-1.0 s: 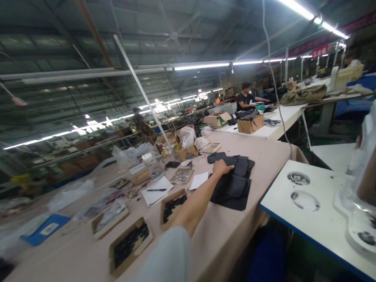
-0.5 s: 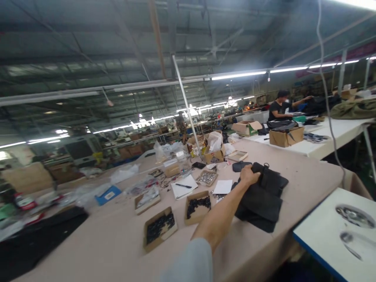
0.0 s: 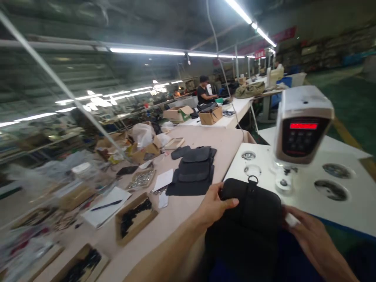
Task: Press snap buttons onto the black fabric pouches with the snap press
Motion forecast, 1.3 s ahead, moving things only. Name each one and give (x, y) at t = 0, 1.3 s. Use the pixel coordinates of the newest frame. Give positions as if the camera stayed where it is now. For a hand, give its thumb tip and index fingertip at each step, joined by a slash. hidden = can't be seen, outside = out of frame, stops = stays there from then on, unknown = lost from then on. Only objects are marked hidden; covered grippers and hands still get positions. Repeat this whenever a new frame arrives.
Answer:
black fabric pouch: (247, 222) (282, 202)
left hand: (240, 203)/(237, 190) (284, 176)/(275, 173)
right hand: (288, 219)/(280, 209) (289, 175)/(294, 178)

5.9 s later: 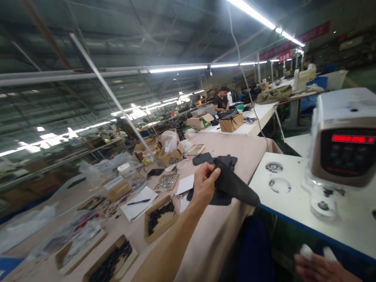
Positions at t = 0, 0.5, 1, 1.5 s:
black fabric pouch: (231, 183) (317, 272) (336, 275) (331, 252)
left hand: (220, 170)/(215, 174) (274, 234)/(269, 242) (329, 242)/(318, 231) (341, 235)/(331, 222)
right hand: (318, 237)/(288, 229) (352, 267)/(357, 257) (361, 257)/(371, 236) (348, 236)/(345, 223)

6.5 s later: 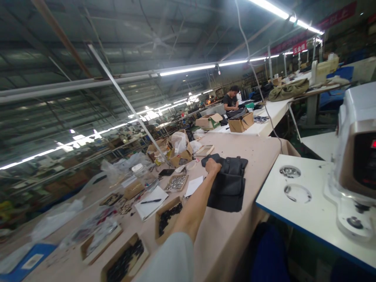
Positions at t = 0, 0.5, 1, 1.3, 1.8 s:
black fabric pouch: (226, 183) (248, 193) outside outside outside
left hand: (223, 165)/(216, 162) (238, 182)/(238, 174) outside/(319, 254) (349, 279)/(344, 273) (353, 271)/(350, 264)

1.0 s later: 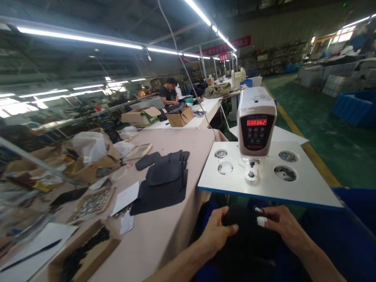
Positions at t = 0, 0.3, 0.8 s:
left hand: (241, 232)/(235, 215) (248, 220)/(246, 219) (250, 214)/(249, 211)

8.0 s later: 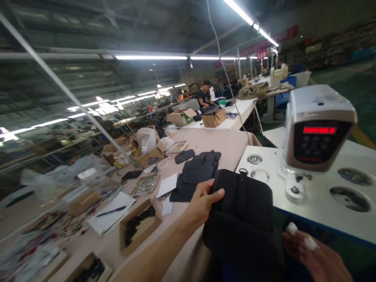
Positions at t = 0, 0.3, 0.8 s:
black fabric pouch: (241, 215) (289, 249) (302, 246)
left hand: (225, 193)/(226, 187) (281, 237)/(279, 231) (300, 228)/(295, 226)
right hand: (303, 242)/(287, 230) (311, 241)/(306, 229) (315, 229)/(307, 218)

